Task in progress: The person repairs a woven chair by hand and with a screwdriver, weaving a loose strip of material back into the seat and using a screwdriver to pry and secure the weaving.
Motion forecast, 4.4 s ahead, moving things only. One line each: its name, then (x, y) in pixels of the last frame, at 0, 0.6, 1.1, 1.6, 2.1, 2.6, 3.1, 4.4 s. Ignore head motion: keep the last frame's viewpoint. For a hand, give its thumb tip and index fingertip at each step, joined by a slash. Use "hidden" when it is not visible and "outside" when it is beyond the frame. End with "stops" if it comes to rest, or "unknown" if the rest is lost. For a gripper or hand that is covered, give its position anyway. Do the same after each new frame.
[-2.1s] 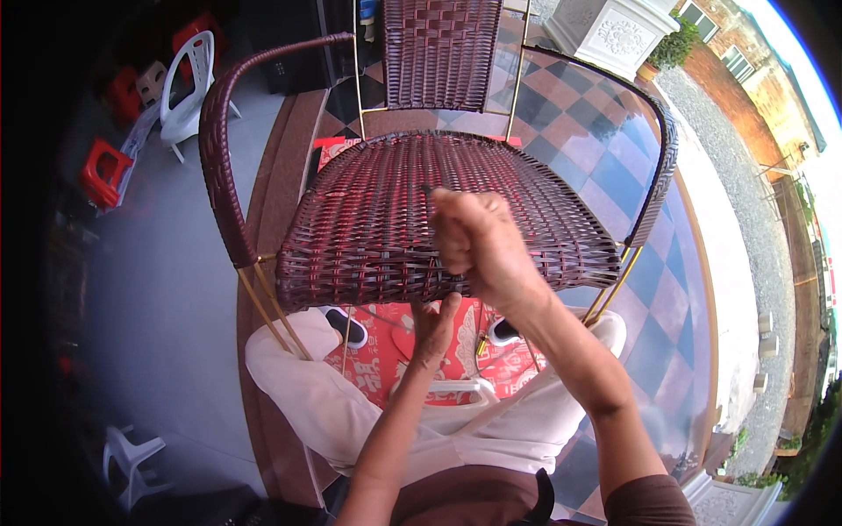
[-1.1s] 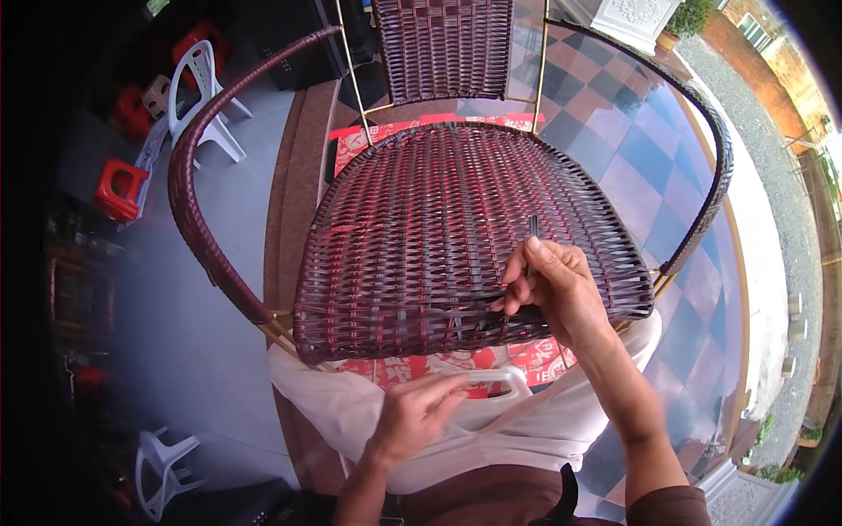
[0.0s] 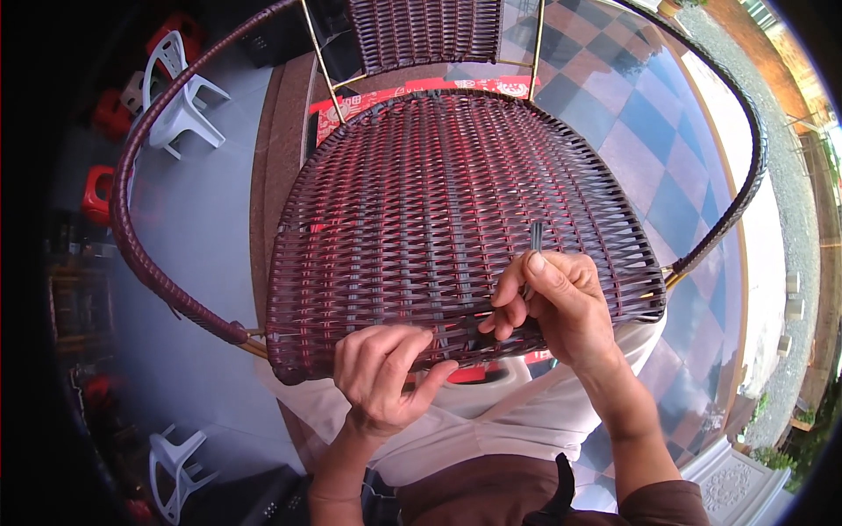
dark weaving strip: (535, 242) (531, 242) (525, 243) (527, 244) (524, 242) (527, 246) (530, 247) (451, 301)
left hand: (453, 361)/(424, 340) (428, 342)/(423, 325) (413, 337)/(412, 330) (416, 333)/(409, 326) (407, 348)/(411, 342) (425, 358)/(424, 337) (434, 353)/(426, 333) (465, 344)/(438, 330)
right hand: (535, 252)/(501, 299) (530, 250)/(497, 297) (524, 252)/(495, 300) (524, 255)/(495, 302) (520, 253)/(495, 300) (523, 256)/(495, 302) (521, 261)/(489, 298) (425, 253)/(426, 304)

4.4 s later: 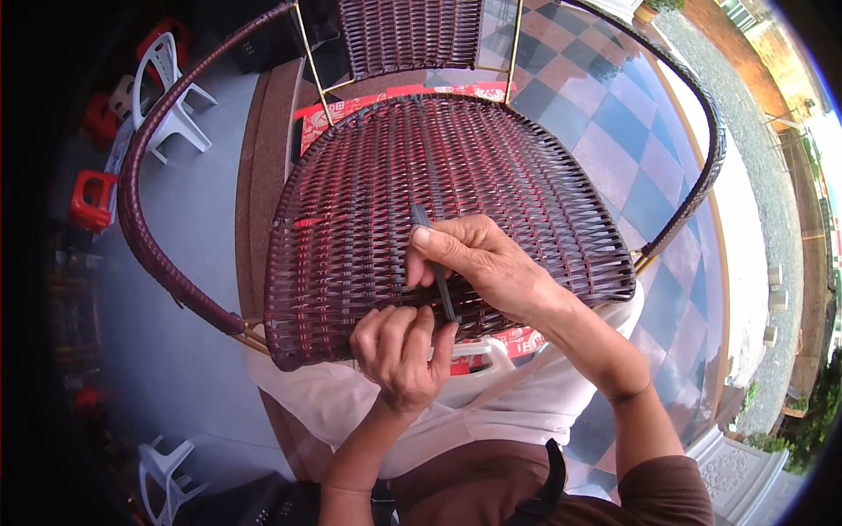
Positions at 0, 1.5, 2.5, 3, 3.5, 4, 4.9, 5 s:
dark weaving strip: (438, 276) (470, 323) (461, 333) (462, 337) (461, 329) (460, 321) (434, 284) (425, 266)
left hand: (451, 325)/(425, 312) (430, 330)/(426, 310) (440, 316)/(444, 305) (452, 314)/(453, 309) (442, 306)/(447, 298) (443, 299)/(456, 289) (411, 265)/(412, 260) (408, 267)/(402, 247)
right hand: (415, 232)/(415, 282) (485, 332)/(486, 309) (475, 347)/(479, 336) (472, 347)/(477, 334) (464, 342)/(487, 322) (463, 338)/(488, 311) (450, 297)/(453, 288) (444, 291)/(450, 285)

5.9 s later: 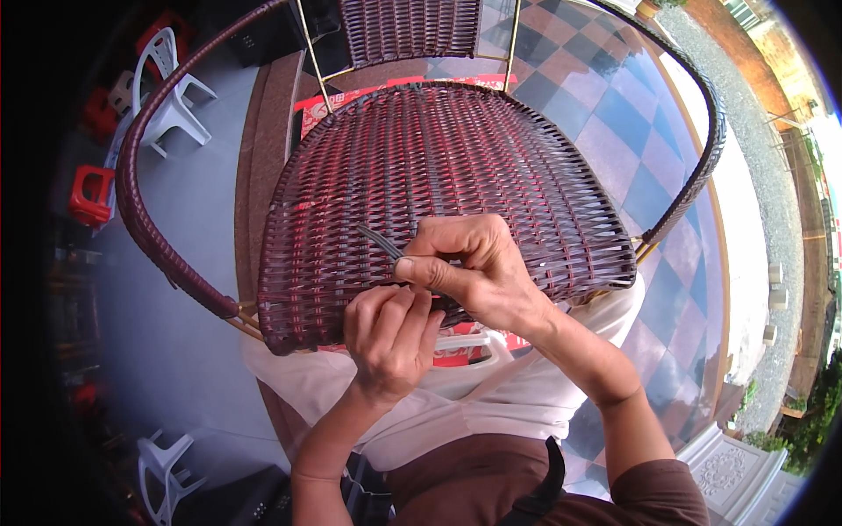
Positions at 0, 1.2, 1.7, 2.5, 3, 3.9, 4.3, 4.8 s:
maroon woven armchair: (432, 181) (426, 181) (433, 181) (449, 185) stops
dark weaving strip: (387, 247) (469, 250) (474, 251) (506, 255) (470, 285) (473, 299) (457, 301) (456, 301)
left hand: (434, 312)/(425, 290) (411, 295)/(412, 286) (437, 286)/(438, 279) (442, 280)/(441, 276) (430, 277)/(427, 267) (452, 276)/(442, 269) stops
right hand: (410, 262)/(411, 269) (478, 268)/(483, 247) (482, 265)/(487, 246) (504, 270)/(512, 245) (479, 300)/(479, 276) (483, 314)/(510, 281) (467, 311)/(490, 265) (464, 299)/(490, 259)

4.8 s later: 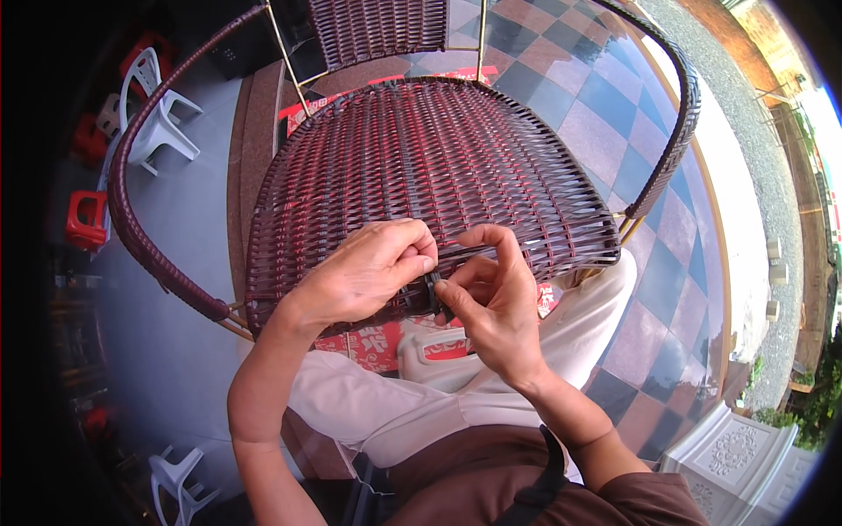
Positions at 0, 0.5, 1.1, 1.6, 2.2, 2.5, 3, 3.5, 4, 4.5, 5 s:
left hand: (427, 262)/(420, 260) (422, 257)/(435, 248) (410, 253)/(424, 243) (414, 259)/(422, 251) (406, 248)/(411, 248) (409, 254)/(418, 247) (420, 256)/(434, 249) (425, 259)/(439, 255) (432, 256)/(434, 253) (421, 257)/(430, 244) (423, 260)/(422, 248)
right hand: (442, 287)/(466, 246) (445, 287)/(452, 245) (452, 277)/(456, 243) (450, 275)/(452, 249) (451, 293)/(457, 279) (457, 287)/(461, 275) (451, 292)/(458, 283) stops

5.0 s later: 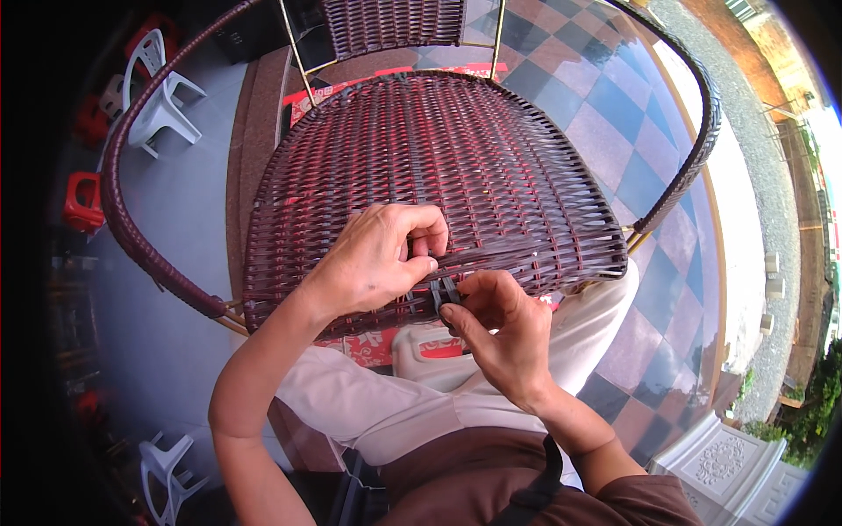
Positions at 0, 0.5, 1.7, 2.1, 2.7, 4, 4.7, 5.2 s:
maroon woven armchair: (421, 174) (422, 173) (420, 176) (422, 176) (476, 186) (432, 143) (414, 162) (408, 171)
left hand: (427, 266)/(427, 254) (424, 270)/(428, 262) (423, 267)/(425, 262) (422, 266)/(421, 258) (390, 275)/(396, 272) (419, 290)/(421, 286) (421, 285)/(422, 279) (476, 341)/(427, 287)
right hand: (448, 309)/(464, 295) (448, 312)/(460, 296) (448, 314)/(459, 296) (474, 279)/(478, 270) (666, 285)/(662, 282) (503, 325)/(502, 324) (495, 333)/(489, 329) (576, 270)/(561, 257)

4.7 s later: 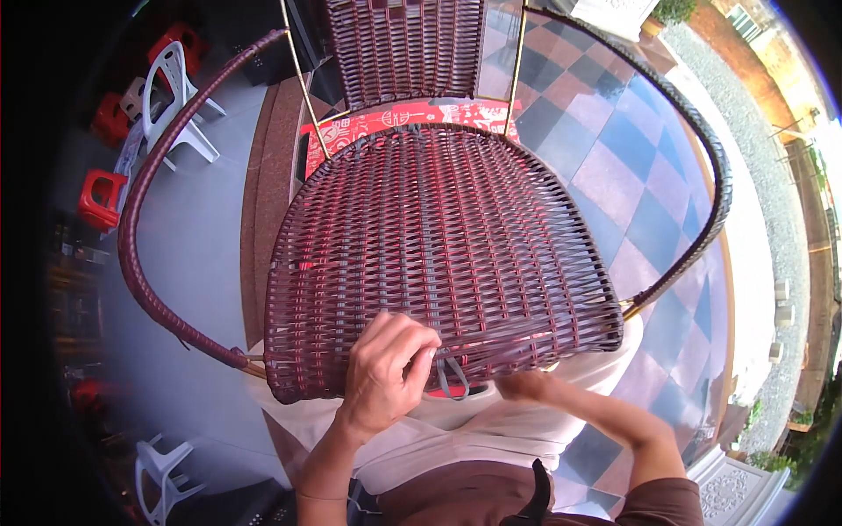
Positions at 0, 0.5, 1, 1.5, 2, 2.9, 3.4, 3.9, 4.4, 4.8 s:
dark weaving strip: (451, 376) (451, 376) (451, 376) (451, 376) (451, 376) (451, 376) (451, 376) (446, 371) (443, 376) (432, 340)
black and yellow screwdriver: hidden (546, 327) (500, 332) (511, 321) (505, 331) (499, 321) (472, 336) (450, 355) (453, 358) (403, 311)
left hand: (430, 348)/(431, 344) (479, 402)/(436, 352) (460, 390)/(432, 369) (459, 392)/(432, 369) (454, 388)/(430, 368) (479, 381)/(429, 359) (485, 370)/(426, 353) (484, 367)/(427, 355) (487, 379)/(427, 360) (457, 369)/(430, 362)
right hand: (500, 382)/(494, 378) (577, 340)/(564, 327) (534, 332)/(547, 322) (527, 327)/(517, 321) (525, 334)/(517, 326) (510, 328)/(513, 315) (489, 341)/(473, 329) (473, 357)/(445, 355) (478, 345)/(456, 338) (438, 299)/(418, 286)

